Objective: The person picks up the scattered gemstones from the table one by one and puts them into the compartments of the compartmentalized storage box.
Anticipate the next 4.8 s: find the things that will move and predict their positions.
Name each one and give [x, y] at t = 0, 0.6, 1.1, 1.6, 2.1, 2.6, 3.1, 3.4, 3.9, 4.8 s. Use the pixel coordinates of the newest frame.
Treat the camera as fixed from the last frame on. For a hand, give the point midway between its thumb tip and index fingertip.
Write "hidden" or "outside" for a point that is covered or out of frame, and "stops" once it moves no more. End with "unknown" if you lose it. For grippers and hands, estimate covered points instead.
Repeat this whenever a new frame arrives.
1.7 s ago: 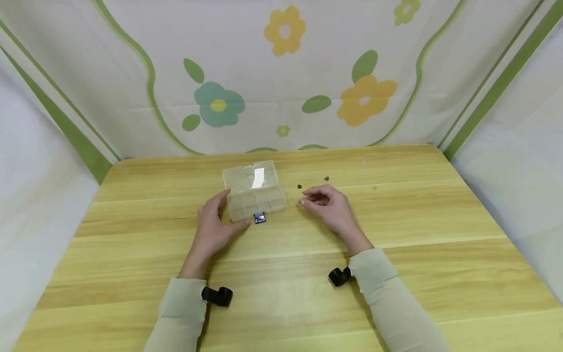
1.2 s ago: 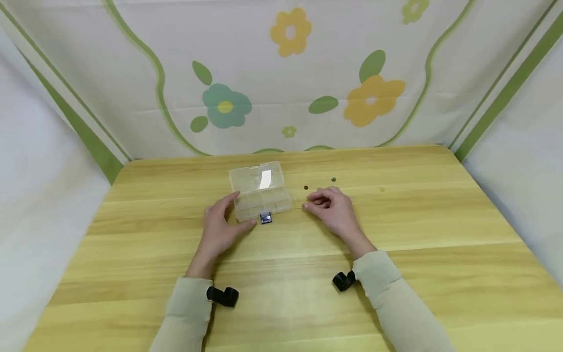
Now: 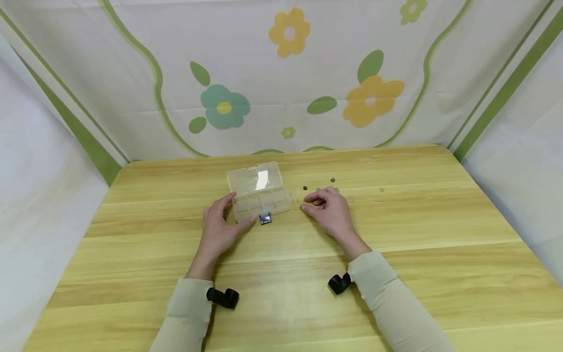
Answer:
pale gray gemstone: [303, 205] [302, 205] [298, 203] [298, 203] [297, 201] [292, 199] [286, 200] stops
right hand: [303, 205] [303, 206] [300, 205] [300, 205] [300, 203] [294, 200] [288, 201] stops

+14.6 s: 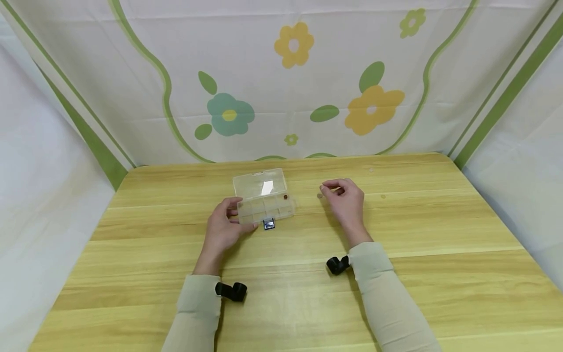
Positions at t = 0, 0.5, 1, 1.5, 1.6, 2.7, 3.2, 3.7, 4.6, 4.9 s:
pale blue gemstone: [319, 197] [318, 195] [317, 196] [317, 196] [317, 195] [318, 192] [314, 191] [306, 193] [295, 196] [290, 198]
right hand: [322, 186] [320, 192] [319, 196] [319, 195] [319, 195] [319, 191] [316, 192] [308, 194] [297, 197] [291, 198]

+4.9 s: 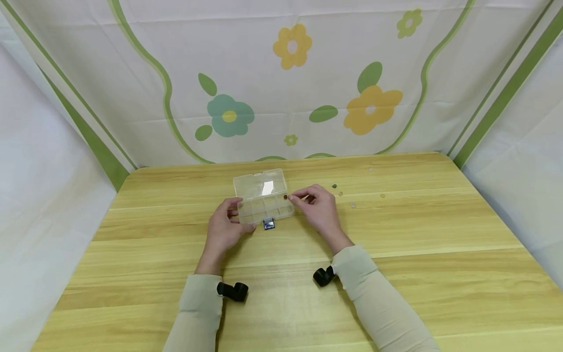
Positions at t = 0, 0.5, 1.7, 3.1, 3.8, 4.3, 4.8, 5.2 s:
pale blue gemstone: [289, 198] [280, 204] [275, 209] stops
right hand: [291, 198] [281, 204] [276, 210] [292, 198] [320, 187] [343, 182] [344, 186] [343, 189]

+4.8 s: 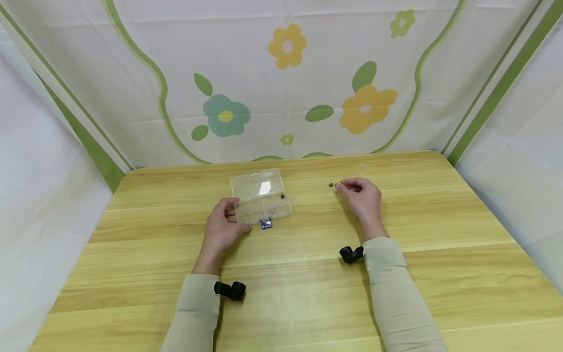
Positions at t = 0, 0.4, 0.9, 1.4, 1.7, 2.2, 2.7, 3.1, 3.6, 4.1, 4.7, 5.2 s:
amber gemstone: [337, 193] [337, 193] [334, 194] [334, 193] [334, 193] [334, 191] [335, 190] [333, 189] [318, 190] [311, 192] [302, 194] [294, 196]
right hand: [340, 185] [339, 187] [338, 192] [339, 192] [338, 192] [338, 191] [338, 189] [336, 188] [320, 191] [313, 192] [304, 194] [295, 196]

